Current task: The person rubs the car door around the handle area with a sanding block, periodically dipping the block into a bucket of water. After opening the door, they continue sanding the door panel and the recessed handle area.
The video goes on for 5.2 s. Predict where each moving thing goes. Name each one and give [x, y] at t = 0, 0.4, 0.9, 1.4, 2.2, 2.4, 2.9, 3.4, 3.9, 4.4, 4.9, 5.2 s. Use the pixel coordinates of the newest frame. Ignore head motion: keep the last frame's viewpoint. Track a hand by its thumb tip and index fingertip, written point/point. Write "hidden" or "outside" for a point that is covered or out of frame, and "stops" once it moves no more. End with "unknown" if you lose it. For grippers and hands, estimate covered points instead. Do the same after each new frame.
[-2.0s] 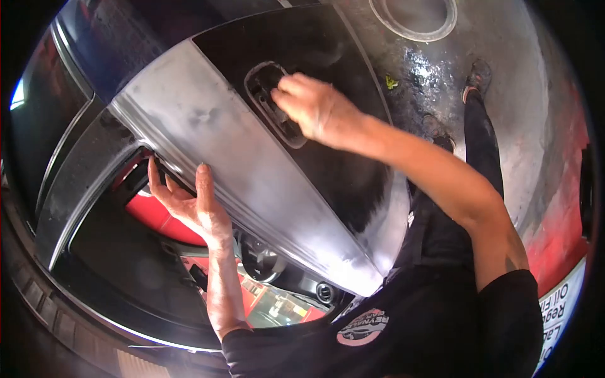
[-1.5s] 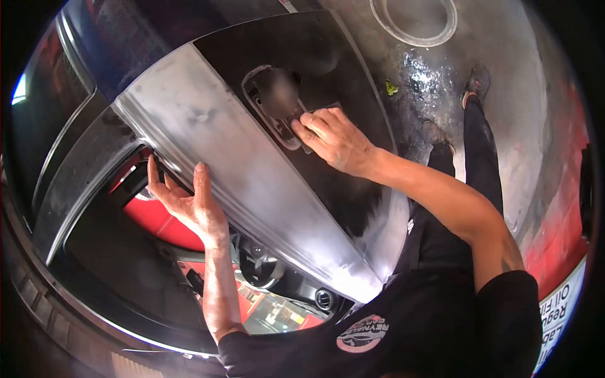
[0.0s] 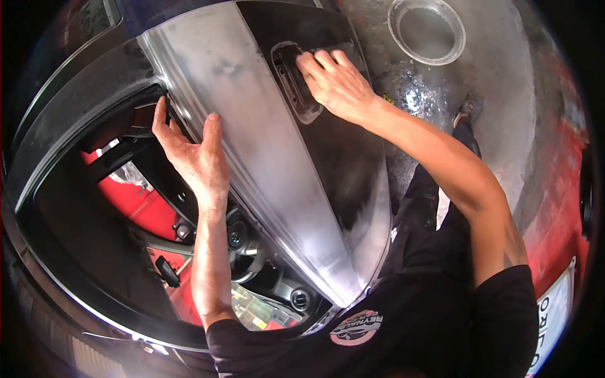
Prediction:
dark folded sandpaper: [326, 59] [327, 93] [314, 59] [327, 116] [328, 117] [331, 94] [333, 100] [338, 121] [332, 96] [340, 121] [342, 122] [347, 117]
sanded black and silver car door: [269, 156] [268, 156] [273, 153] [275, 156] [279, 159] [281, 161] [283, 158] [286, 158] [285, 158] [286, 159] [290, 156] [291, 151]
left hand: [213, 116]/[166, 100] [210, 114]/[164, 98] [214, 115]/[168, 99] [215, 114]/[166, 97] [215, 116]/[167, 98] [215, 115]/[168, 98] [220, 115]/[170, 97] [219, 114]/[168, 96] [220, 117]/[169, 100] [218, 113]/[167, 95] [221, 112]/[170, 93] [226, 111]/[177, 91]
right hand: [318, 86]/[314, 73] [325, 104]/[311, 83] [309, 80]/[294, 59] [328, 124]/[314, 106] [322, 123]/[316, 112] [334, 94]/[316, 84] [311, 82]/[323, 75] [316, 103]/[325, 93] [310, 77]/[325, 68] [318, 100]/[334, 95] [315, 110]/[322, 97] [321, 100]/[320, 91]

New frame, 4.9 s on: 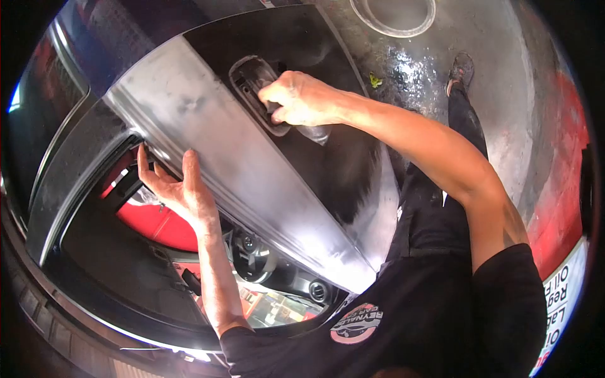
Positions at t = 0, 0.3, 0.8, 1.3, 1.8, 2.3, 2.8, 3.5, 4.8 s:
dark folded sandpaper: [304, 127] [308, 120] [281, 104] [309, 102] [307, 126] [306, 124] [310, 128] [308, 129] [312, 135]
right hand: [275, 122]/[280, 108] [278, 111]/[278, 101] [250, 87]/[257, 78] [281, 87]/[289, 77] [280, 112]/[293, 102] [282, 110]/[290, 106] [286, 113]/[297, 108] [285, 111]/[297, 107] [291, 115]/[300, 114]

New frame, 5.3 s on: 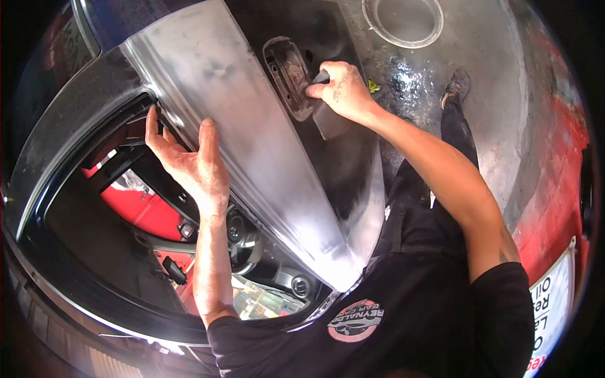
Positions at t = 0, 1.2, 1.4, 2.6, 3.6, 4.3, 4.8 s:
dark folded sandpaper: [329, 115] [353, 109] [344, 120] [358, 111] [345, 111] [343, 65] [331, 84]
sanded black and silver car door: [271, 154] [279, 156] [284, 159] [287, 153] [287, 152] [286, 156] [285, 157]
left hand: [207, 120]/[156, 108] [211, 121]/[156, 106] [217, 120]/[158, 103] [220, 116]/[158, 100] [219, 117]/[158, 102] [217, 120]/[159, 102] [214, 120]/[158, 106]
right hand: [313, 93]/[321, 86] [327, 83]/[335, 80] [326, 103]/[333, 103] [336, 90]/[348, 84] [322, 87]/[336, 80] [315, 33]/[328, 33] [306, 57]/[318, 52]

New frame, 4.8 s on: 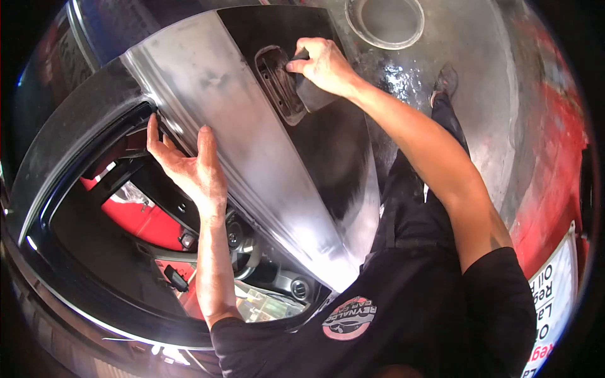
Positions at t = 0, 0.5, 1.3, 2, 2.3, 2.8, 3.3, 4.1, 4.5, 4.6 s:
dark folded sandpaper: [313, 89] [317, 118] [294, 92] [296, 83] [294, 77] [320, 100] [318, 69] [304, 127] [292, 111] [291, 109]
sanded black and silver car door: [269, 158] [261, 155] [254, 154] stops
right hand: [288, 66]/[299, 60] [299, 92]/[310, 88] [275, 72]/[287, 66] [271, 63]/[284, 57] [270, 60]/[280, 53] [312, 95]/[275, 83] [301, 53]/[291, 34] [281, 107]/[290, 101] [268, 90]/[280, 83] [268, 90]/[279, 85]

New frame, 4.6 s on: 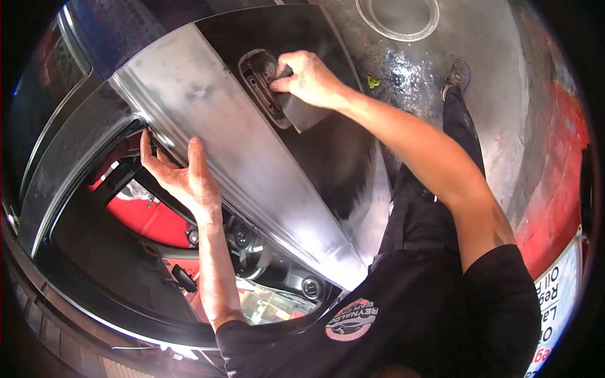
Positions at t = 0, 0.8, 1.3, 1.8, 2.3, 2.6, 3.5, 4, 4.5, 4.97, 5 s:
dark folded sandpaper: [301, 110] [319, 133] [323, 122] [332, 138] [344, 128] [342, 131] [346, 141] [350, 137] [351, 138] [360, 129] [358, 131]
sanded black and silver car door: [258, 163] [260, 169] [266, 168] [270, 171] [275, 171] [275, 165] [274, 162] [275, 155] [278, 157] [283, 154] [283, 153]
left hand: [195, 138]/[149, 132] [196, 142]/[146, 134] [200, 139]/[148, 130] [201, 140]/[145, 129] [203, 141]/[145, 131] [205, 138]/[142, 128] [203, 140]/[138, 133] [201, 135]/[135, 128] [207, 137]/[144, 128] stops
right hand: [274, 90]/[286, 83] [300, 111]/[308, 109] [298, 100]/[309, 93] [308, 112]/[317, 114] [319, 104]/[328, 104] [321, 106]/[332, 104] [324, 114]/[328, 118] [324, 109]/[333, 109] [323, 110]/[329, 110] [331, 100]/[341, 95] [333, 99]/[343, 96]

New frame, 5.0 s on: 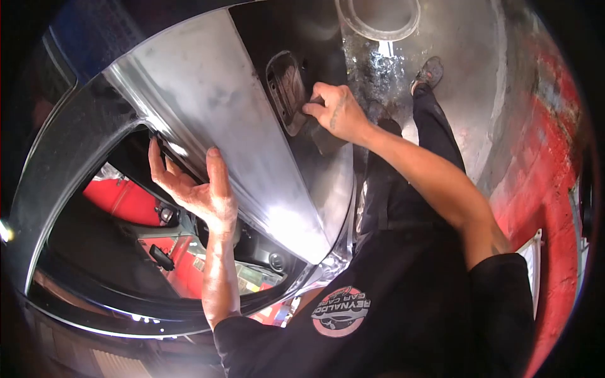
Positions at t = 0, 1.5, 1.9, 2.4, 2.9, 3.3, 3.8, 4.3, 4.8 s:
dark folded sandpaper: [326, 136] [316, 149] [324, 135] [324, 91] [322, 147] [342, 136] [336, 127] [330, 117] [430, 111]
sanded black and silver car door: [270, 164] [272, 169] [272, 169] [272, 174] [272, 200] [273, 210] [267, 208] [261, 210] [263, 213]
left hand: [212, 148]/[154, 139] [211, 151]/[155, 141] [210, 148]/[153, 141] [207, 151]/[152, 144] [206, 156]/[154, 144] [209, 159]/[156, 142] [201, 154]/[153, 140] [196, 155]/[149, 142] [193, 149]/[146, 142]
right hand: [308, 109]/[316, 105] [294, 125]/[300, 127] [299, 109]/[310, 101] [300, 62]/[315, 56] [315, 138]/[314, 113] [333, 124]/[295, 109] [322, 140]/[290, 117] [310, 102]/[273, 73] [430, 109]/[431, 92]

